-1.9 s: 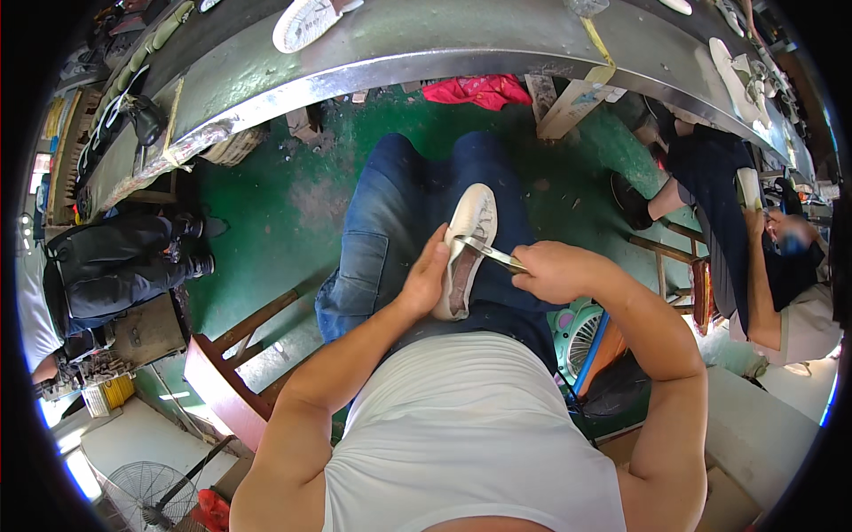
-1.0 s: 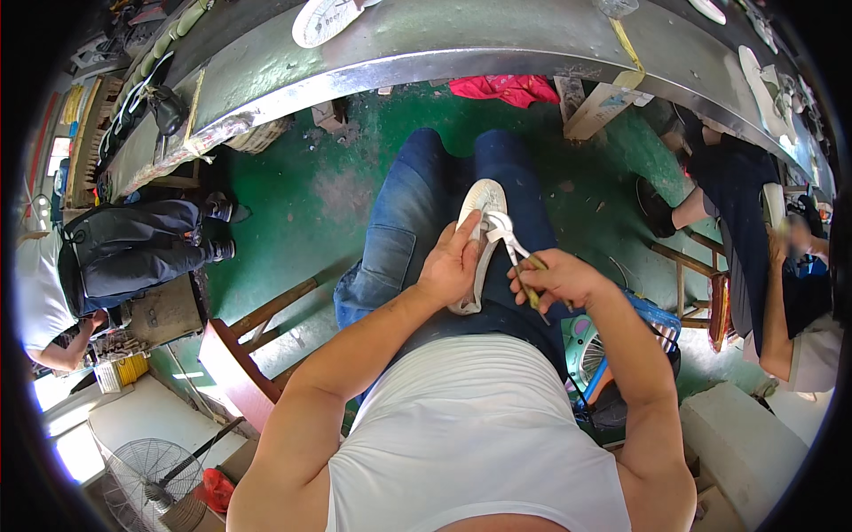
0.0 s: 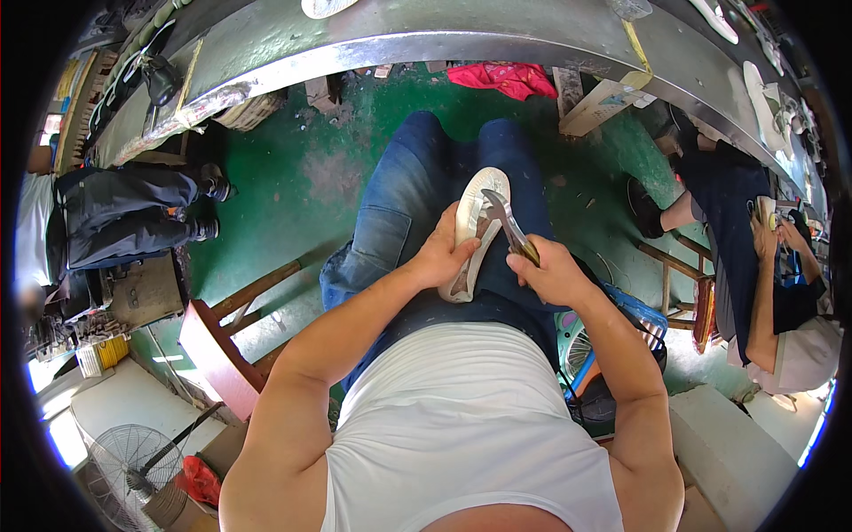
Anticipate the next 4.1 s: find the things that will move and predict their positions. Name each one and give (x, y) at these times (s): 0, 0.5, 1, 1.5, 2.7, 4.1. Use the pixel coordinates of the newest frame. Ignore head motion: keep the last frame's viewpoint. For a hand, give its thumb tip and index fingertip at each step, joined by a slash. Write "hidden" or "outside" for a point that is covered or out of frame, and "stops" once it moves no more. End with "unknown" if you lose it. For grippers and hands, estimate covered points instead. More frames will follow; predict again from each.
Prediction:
metal lasting pliers: (513, 229) (533, 230) (528, 231) (523, 239) (545, 214) (691, 60)
white shoe on a last: (475, 235) (484, 239) (481, 238) (479, 236) (488, 238) outside
left hand: (477, 237)/(458, 196) (483, 220)/(486, 207) (479, 219)/(484, 206) (479, 217)/(485, 207) (499, 210)/(493, 208) outside
right hand: (515, 255)/(519, 260) (553, 256)/(541, 264) (534, 257)/(535, 265) (540, 262)/(527, 269) (542, 232)/(535, 247) (687, 68)/(703, 74)

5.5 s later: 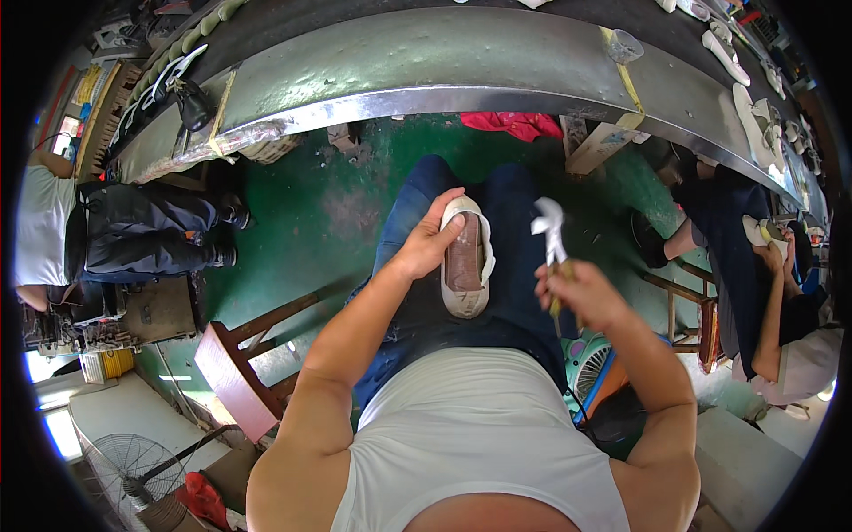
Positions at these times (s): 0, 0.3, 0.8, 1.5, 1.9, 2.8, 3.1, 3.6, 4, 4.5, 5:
metal lasting pliers: (554, 247) (503, 260) (497, 248) (550, 255) (526, 259) (524, 213) (527, 252) (542, 290) (510, 293) (513, 275) (534, 244)
white shoe on a last: (466, 257) (467, 261) (467, 263) (481, 265) (491, 302) (491, 246) (487, 269) (495, 269) (500, 273) (498, 264) (498, 263)
left hand: (466, 220)/(462, 189) (465, 222)/(468, 196) (464, 226)/(468, 201) (480, 295)/(470, 226) (488, 330)/(486, 267) (490, 278)/(480, 225) (475, 254)/(479, 252) (480, 305)/(478, 251) (479, 281)/(492, 257) (468, 260)/(473, 252) (493, 277)/(500, 244)
right hand: (551, 275)/(543, 270) (503, 288)/(495, 288) (502, 269)/(507, 253) (529, 292)/(533, 273) (504, 279)/(507, 265) (492, 265)/(519, 223) (500, 277)/(514, 263) (544, 320)/(541, 303) (543, 313)/(540, 293) (527, 302)/(533, 288) (532, 274)/(543, 278)

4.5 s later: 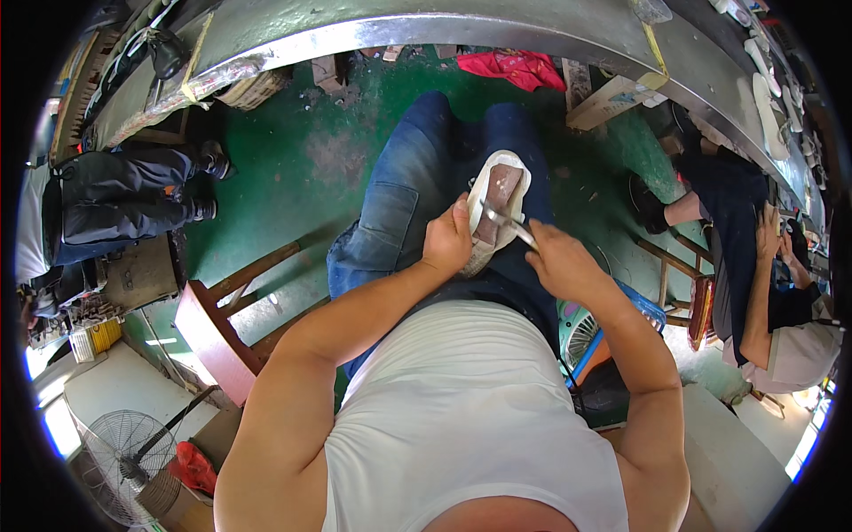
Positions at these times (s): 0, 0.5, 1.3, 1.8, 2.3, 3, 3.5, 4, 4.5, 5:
metal lasting pliers: (513, 225) (538, 193) (502, 234) (558, 215) (561, 207) (527, 226) (532, 226) (538, 204) (534, 204) (510, 220)
white shoe on a last: (494, 211) (496, 211) (495, 214) (491, 175) (483, 167) (494, 213) (496, 216) (495, 220) (492, 222) (482, 212)
left hand: (463, 205)/(468, 197) (490, 226)/(500, 190) (477, 258)/(468, 204) (466, 166)/(455, 148) (456, 145)/(440, 130) (482, 197)/(473, 188) (492, 204)/(477, 211) (480, 181)/(490, 192) (475, 189)/(487, 196) (484, 183)/(485, 180)
right hand: (527, 256)/(534, 241) (535, 225)/(545, 231) (513, 256)/(519, 252) (560, 235)/(546, 242) (552, 230)/(543, 232) (530, 257)/(535, 252) (538, 254)/(537, 258) (560, 226)/(566, 237) (558, 226)/(573, 232) (513, 239)/(523, 242)

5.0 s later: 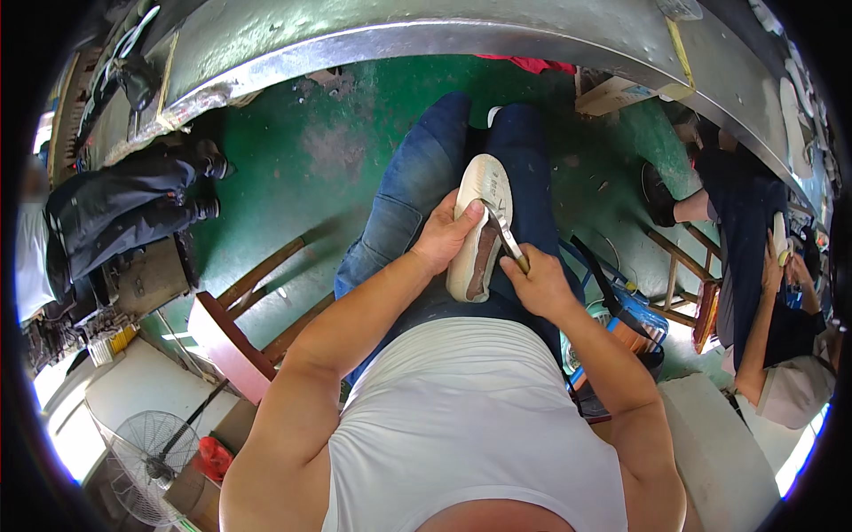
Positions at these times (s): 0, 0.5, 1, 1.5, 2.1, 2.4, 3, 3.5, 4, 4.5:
metal lasting pliers: (507, 238) (503, 239) (508, 235) (541, 190) (542, 211) (521, 258) (530, 268) (515, 283) (507, 300) (532, 294)
white shoe on a last: (478, 229) (481, 232) (485, 230) (483, 231) (487, 233) (488, 235) stops
left hand: (480, 201)/(483, 190) (480, 203)/(483, 195) (486, 197)/(488, 196) (497, 200)/(486, 200) (506, 207)/(501, 204) (509, 208)/(504, 206) (513, 231)/(503, 209) (503, 227)/(483, 201) (498, 252)/(465, 195) (491, 279)/(454, 215)
right hand: (509, 260)/(521, 260) (502, 263)/(503, 267) (500, 257)/(497, 269) (544, 214)/(539, 229) (544, 236)/(554, 248) (541, 283)/(546, 268) (537, 291)/(545, 284) (542, 306)/(547, 297) (540, 319)/(543, 311) (538, 321)/(549, 311)

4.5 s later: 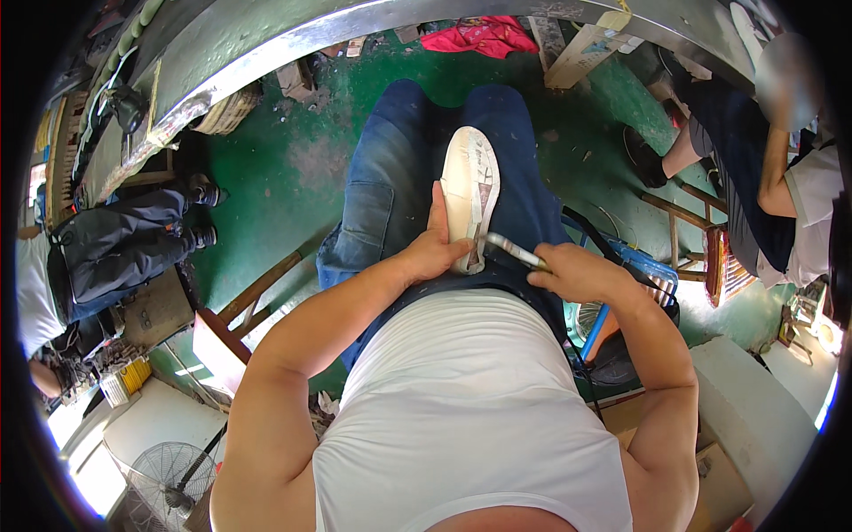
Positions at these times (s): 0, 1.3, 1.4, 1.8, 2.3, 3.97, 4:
metal lasting pliers: (519, 253) outside outside (678, 3) (682, 14) (518, 194) (510, 204)
white shoe on a last: (470, 199) outside outside outside outside hidden hidden
black shoe on a last: hidden outside outside outside hidden (432, 196) (432, 201)
left hand: (474, 245)/(429, 190) outside outside outside outside (437, 165)/(421, 116) (437, 166)/(423, 119)
right hand: (531, 279)/(541, 269) (677, 9)/(693, 12) (675, 8)/(691, 11) (682, 15)/(696, 16) (684, 24)/(700, 25) (523, 234)/(524, 222) (516, 242)/(517, 228)

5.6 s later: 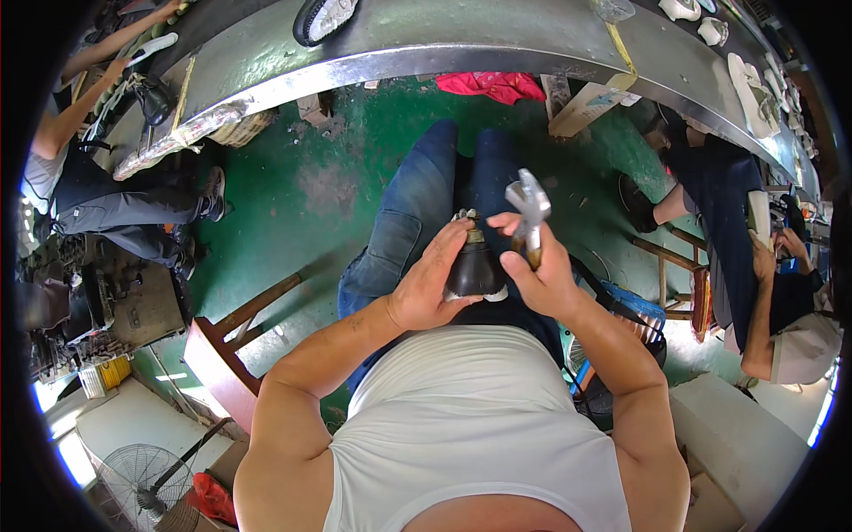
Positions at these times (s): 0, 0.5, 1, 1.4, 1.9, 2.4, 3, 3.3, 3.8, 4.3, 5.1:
metal lasting pliers: (531, 215) (514, 221) (500, 208) (496, 198) (496, 188) (535, 170) (524, 270) (496, 274) (495, 278) (520, 266) (502, 257)
black shoe on a last: (474, 263) (471, 257) (470, 254) (478, 242) (479, 234) (487, 223) (483, 251) (488, 254) (477, 240) (490, 242) (487, 246)
left hand: (476, 295)/(469, 226) (475, 294)/(466, 218) (483, 288)/(456, 214) (466, 277)/(473, 205) (450, 190)/(461, 184) (483, 230)/(460, 200) (472, 291)/(450, 234) (460, 267)/(462, 241) (443, 240)/(448, 231) (475, 265)/(483, 234) (468, 272)/(450, 235)
right hand: (503, 258)/(508, 230) (492, 248)/(494, 229) (484, 236)/(485, 221) (482, 265)/(494, 207) (495, 256)/(502, 194) (500, 199)/(508, 191) (534, 294)/(538, 282) (535, 286)/(531, 278) (517, 295)/(516, 278) (534, 283)/(537, 268) (508, 275)/(519, 274)

